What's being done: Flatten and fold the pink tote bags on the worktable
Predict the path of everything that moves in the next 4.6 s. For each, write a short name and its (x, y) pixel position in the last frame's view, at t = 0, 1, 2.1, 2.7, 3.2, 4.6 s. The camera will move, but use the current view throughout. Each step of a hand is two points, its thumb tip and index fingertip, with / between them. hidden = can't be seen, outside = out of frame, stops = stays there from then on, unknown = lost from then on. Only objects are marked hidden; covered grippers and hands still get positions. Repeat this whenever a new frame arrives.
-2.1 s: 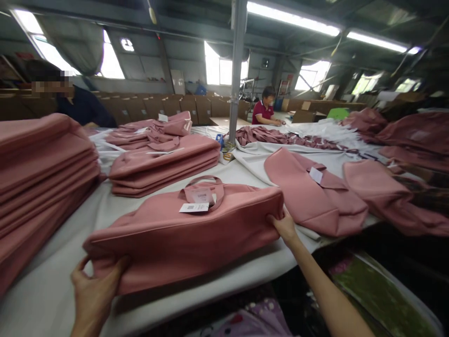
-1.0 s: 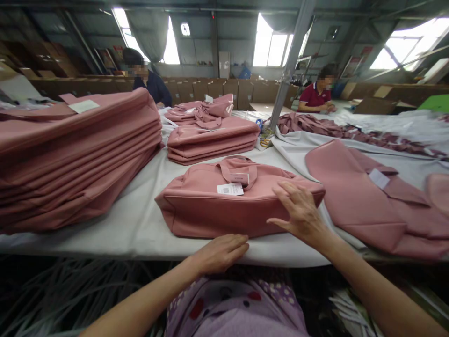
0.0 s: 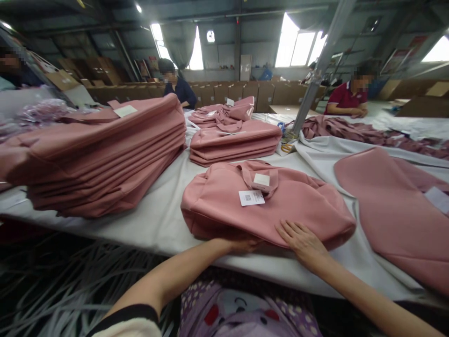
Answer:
pink tote bag with white tags: (265, 206) (254, 208) (259, 199) (269, 195) (269, 197) (277, 210)
left hand: (263, 248)/(268, 246) (313, 259)/(322, 240) (303, 244)/(317, 220) (302, 250)/(320, 236) (302, 251)/(325, 239) (268, 241)/(265, 217)
right hand: (294, 241)/(277, 229) (302, 248)/(296, 240) (337, 224)/(333, 218) (329, 214)/(338, 224) (350, 223)/(345, 232) (324, 227)/(311, 221)

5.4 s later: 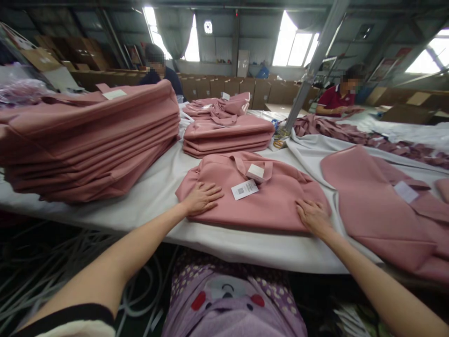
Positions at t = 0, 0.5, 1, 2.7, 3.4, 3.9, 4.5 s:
pink tote bag with white tags: (251, 195) (243, 191) (235, 189) (244, 209) (248, 198) stops
left hand: (217, 200)/(224, 192) (255, 229)/(266, 215) (253, 224)/(263, 211) (187, 206)/(169, 193) (209, 222)/(229, 207) (220, 230)/(230, 207) (201, 192)/(185, 174)
right hand: (299, 204)/(295, 200) (300, 204)/(297, 200) (267, 206)/(263, 192) unknown

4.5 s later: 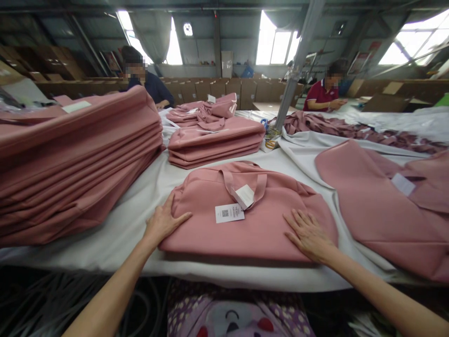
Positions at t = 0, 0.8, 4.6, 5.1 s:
pink tote bag with white tags: (247, 213) (242, 226) (241, 187) (239, 191)
left hand: (190, 214)/(171, 194) (215, 290)/(230, 245) (245, 170)/(249, 188) (200, 173)/(206, 181)
right hand: (287, 233)/(286, 217) (298, 267)/(288, 230) unknown

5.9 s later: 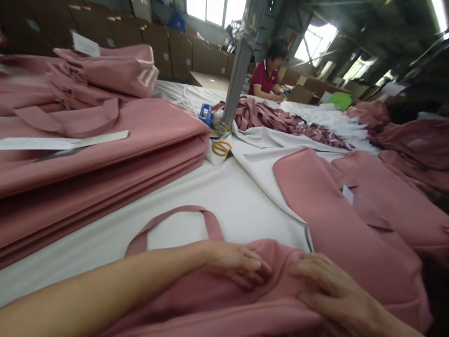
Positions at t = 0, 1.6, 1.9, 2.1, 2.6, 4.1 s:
pink tote bag with white tags: (217, 307) outside outside (175, 335) (146, 328) (180, 323)
left hand: (266, 262)/(272, 267) outside outside outside (147, 326)/(160, 269) (160, 304)/(156, 285)

